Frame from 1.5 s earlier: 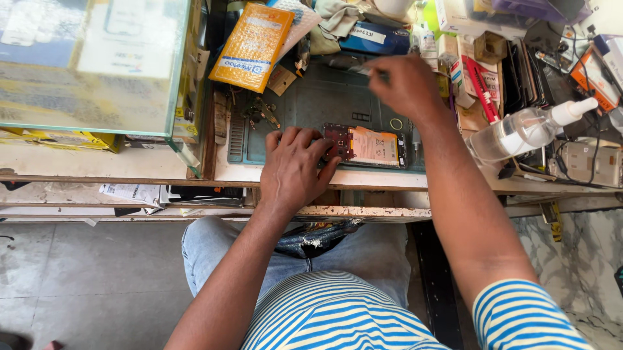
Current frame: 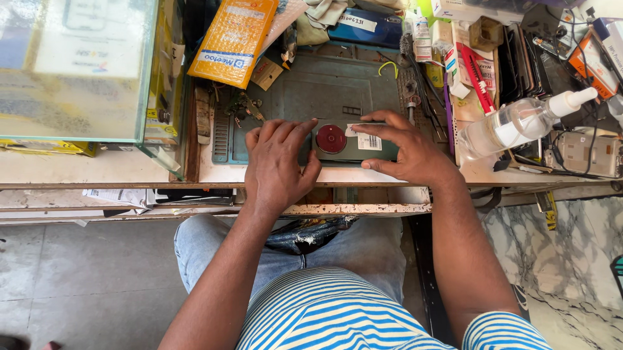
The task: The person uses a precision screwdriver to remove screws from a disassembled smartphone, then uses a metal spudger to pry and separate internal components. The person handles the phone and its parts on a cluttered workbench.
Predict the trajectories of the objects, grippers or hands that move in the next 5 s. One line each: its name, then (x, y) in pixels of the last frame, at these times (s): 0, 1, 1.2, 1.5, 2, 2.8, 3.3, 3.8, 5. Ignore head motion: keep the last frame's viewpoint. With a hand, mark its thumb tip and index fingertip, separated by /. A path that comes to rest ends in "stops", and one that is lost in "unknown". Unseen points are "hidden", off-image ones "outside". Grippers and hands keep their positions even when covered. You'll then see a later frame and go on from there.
left hand: (312, 154)/(311, 119) (318, 156)/(315, 127) (318, 156)/(314, 131) (326, 158)/(314, 131) (332, 157)/(313, 130) (340, 163)/(321, 123) (338, 159)/(321, 122) stops
right hand: (367, 168)/(355, 128) (371, 168)/(361, 130) (375, 166)/(364, 132) (376, 168)/(364, 134) (387, 170)/(376, 142) (391, 173)/(381, 138) (392, 171)/(387, 152) (393, 161)/(391, 154) (399, 163)/(402, 163)

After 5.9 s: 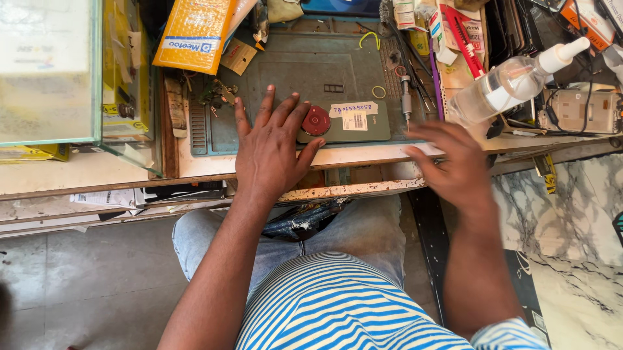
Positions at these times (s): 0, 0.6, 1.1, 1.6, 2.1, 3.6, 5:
smartphone: (345, 122) (343, 124) (345, 122) (346, 121) (349, 123) (351, 142) (332, 160)
left hand: (321, 140)/(304, 103) (326, 142)/(304, 102) (319, 139)/(312, 107) (319, 143)/(317, 103) (306, 159)/(309, 118) (282, 258)/(302, 238) (314, 203)/(319, 131)
right hand: (407, 150)/(412, 132) (370, 145)/(370, 132) (363, 136)/(358, 99) (362, 136)/(363, 99) (363, 136)/(369, 93) (369, 154)/(381, 138) (340, 198)/(338, 185)

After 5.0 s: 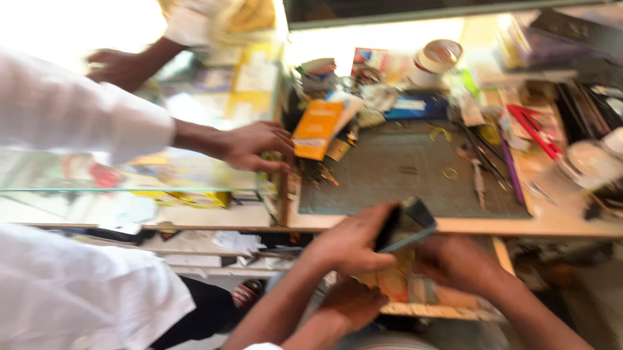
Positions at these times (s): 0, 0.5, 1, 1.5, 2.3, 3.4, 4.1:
smartphone: (406, 227) (451, 263) (470, 256) (450, 227) (448, 233) (383, 177) (413, 231)
wooden cash drawer: (423, 284) (423, 284) (423, 284) (423, 284) (423, 284) (422, 267) (416, 247)
left hand: (389, 261)/(396, 203) (426, 290)/(459, 238) (446, 288)/(478, 225) (427, 265)/(440, 195) (422, 267)/(444, 200) (376, 208)/(374, 155) (392, 258)/(416, 196)
right hand: (421, 271)/(419, 259) (419, 294)/(412, 270) (414, 266)/(408, 228) (413, 276)/(406, 260) (400, 261)/(393, 258) (407, 293)/(416, 287) (422, 224)/(414, 232)

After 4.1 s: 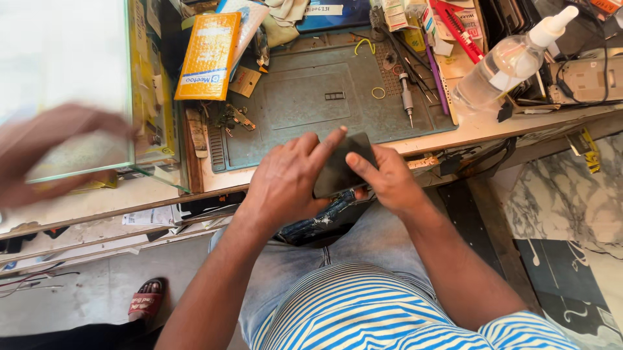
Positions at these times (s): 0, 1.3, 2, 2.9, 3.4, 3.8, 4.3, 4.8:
smartphone: (344, 165) (338, 196) (275, 85) (287, 85) (282, 84) (275, 84) (276, 84) (282, 87)
small black SIM tray: (335, 95) (335, 95) (342, 94) (327, 127) (326, 122) (329, 120) (335, 122) (325, 123)
left hand: (326, 199)/(341, 127) (317, 223)/(316, 199) (285, 107)/(281, 82) (312, 105)/(292, 89) (311, 104)/(288, 90) (304, 102)/(282, 88) (301, 101)/(279, 83) (307, 106)/(287, 92)
right hand: (351, 155)/(345, 165) (362, 188)/(361, 177) (329, 103)/(337, 96) (331, 126)/(329, 121) (330, 122)/(328, 114) (330, 130)/(324, 109) (330, 129)/(325, 115) (331, 126)/(332, 117)

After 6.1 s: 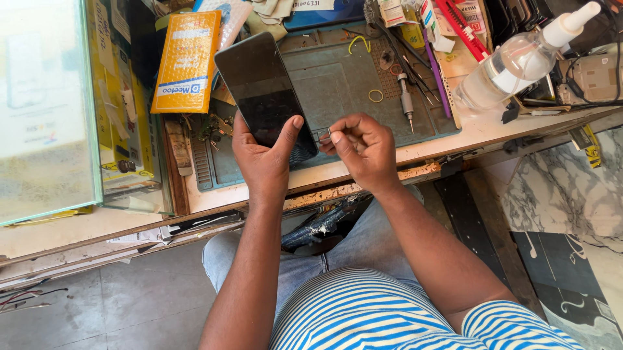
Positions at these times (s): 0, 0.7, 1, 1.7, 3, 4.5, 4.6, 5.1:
smartphone: (266, 97) (271, 100) (270, 101) (284, 108) (300, 111) (302, 110) (301, 109) (309, 112)
left hand: (299, 118)/(272, 103) (303, 121)/(278, 105) (300, 122)/(275, 106) (312, 132)/(289, 115) (299, 120)/(296, 110) (303, 120)/(297, 115) (302, 119)/(297, 117) (306, 124)/(300, 114)
right hand: (335, 132)/(332, 130) (324, 147)/(323, 143) (324, 152)/(319, 145) (310, 149)/(329, 155) (313, 150)/(322, 154) (314, 148)/(321, 149) (314, 145)/(319, 147) (320, 145)/(321, 147)

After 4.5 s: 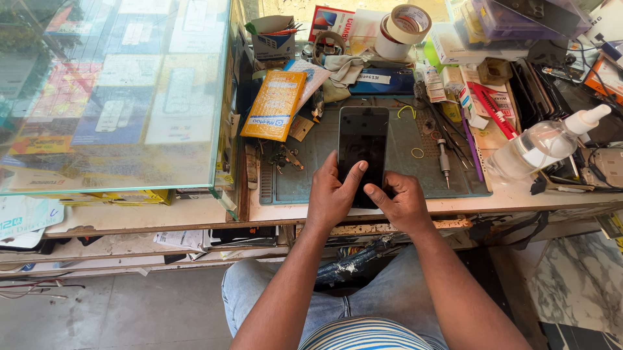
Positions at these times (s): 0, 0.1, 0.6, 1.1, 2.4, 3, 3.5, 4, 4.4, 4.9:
smartphone: (362, 156) (361, 155) (368, 158) (375, 176) (380, 199) (377, 206) (372, 209) (395, 174) (390, 167) (381, 164)
left hand: (365, 163)/(358, 159) (364, 161)/(357, 160) (367, 166)/(361, 158) (362, 163)/(352, 180) (378, 178)/(364, 184) (382, 188)/(380, 155) (379, 190)/(380, 164) (353, 162)/(375, 163) (354, 162)/(358, 154) (346, 157)/(348, 141)
right hand: (366, 189)/(370, 192) (366, 187)/(368, 190) (373, 186)/(370, 190) (393, 175)/(398, 199) (411, 166)/(391, 181) (414, 168)/(396, 182) (413, 172)/(400, 187) (453, 160)/(431, 160) (445, 161)/(425, 156) (416, 169)/(417, 150)

